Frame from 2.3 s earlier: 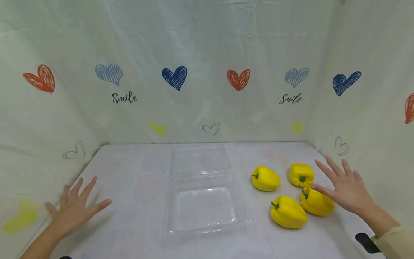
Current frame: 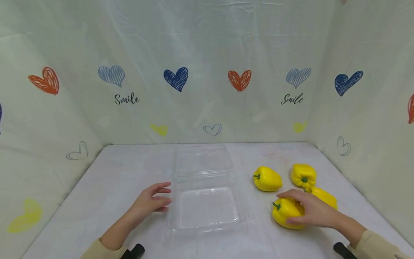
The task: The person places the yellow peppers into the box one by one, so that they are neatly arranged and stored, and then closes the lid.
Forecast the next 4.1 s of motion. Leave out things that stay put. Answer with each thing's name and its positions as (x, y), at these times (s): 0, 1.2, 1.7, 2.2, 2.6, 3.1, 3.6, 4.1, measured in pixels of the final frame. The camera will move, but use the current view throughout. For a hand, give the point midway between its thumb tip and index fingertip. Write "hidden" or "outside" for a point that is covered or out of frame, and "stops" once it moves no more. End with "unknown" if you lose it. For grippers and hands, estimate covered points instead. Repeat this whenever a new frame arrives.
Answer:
yellow bell pepper: (289, 213) (276, 198) (264, 193) (257, 187) (247, 183) (231, 181) (216, 180) (203, 182)
right hand: (281, 211) (267, 197) (256, 192) (247, 186) (237, 182) (220, 182) (206, 180) (191, 184)

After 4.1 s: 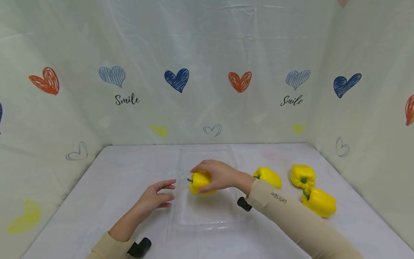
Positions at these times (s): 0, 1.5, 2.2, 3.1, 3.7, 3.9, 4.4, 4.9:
yellow bell pepper: (203, 183) (197, 192) stops
right hand: (192, 184) (201, 181) (224, 174) (252, 178) (261, 180) stops

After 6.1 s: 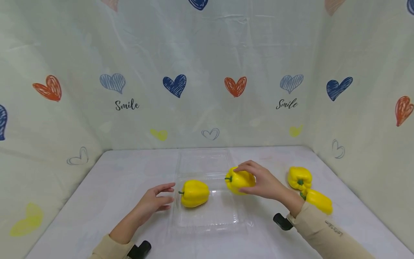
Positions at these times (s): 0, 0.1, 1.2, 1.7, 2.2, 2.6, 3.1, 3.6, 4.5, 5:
yellow bell pepper: (241, 181) (239, 181) (224, 191) stops
right hand: (236, 183) (234, 183) (217, 193) (218, 194) (227, 193) (235, 190) (249, 189) (264, 189) (287, 192) (298, 198)

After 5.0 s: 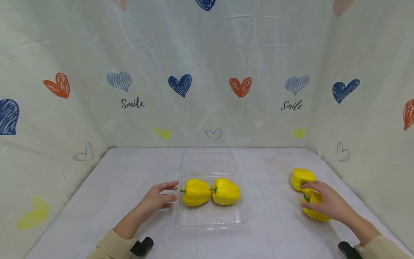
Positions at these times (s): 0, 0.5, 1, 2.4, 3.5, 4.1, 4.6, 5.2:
yellow bell pepper: (317, 206) (317, 206) (314, 206) (281, 194) (252, 187) (237, 189) (219, 194) (203, 204)
right hand: (301, 200) (308, 206) (304, 206) (271, 193) (242, 188) (226, 189) (207, 195) (191, 208)

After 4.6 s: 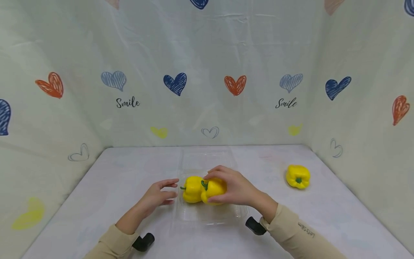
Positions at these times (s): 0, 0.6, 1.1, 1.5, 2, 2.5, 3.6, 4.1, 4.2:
yellow bell pepper: (215, 191) (200, 201) (198, 208) (202, 206) (202, 208) stops
right hand: (203, 192) (188, 205) (186, 212) (196, 207) (204, 210) (198, 211) (215, 198) (235, 187) (237, 187)

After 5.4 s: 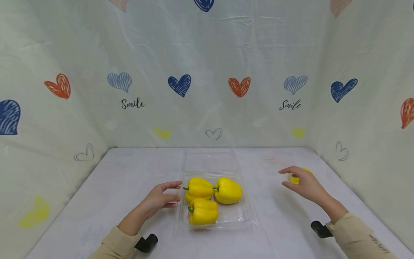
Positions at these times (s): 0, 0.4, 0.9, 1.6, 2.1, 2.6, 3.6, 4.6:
yellow bell pepper: (301, 178) (301, 178) (302, 180) (292, 184) (278, 186) (267, 184) (245, 190) (234, 206)
right hand: (282, 180) (294, 180) (305, 184) (295, 185) (281, 187) (271, 187) (250, 195) (233, 209)

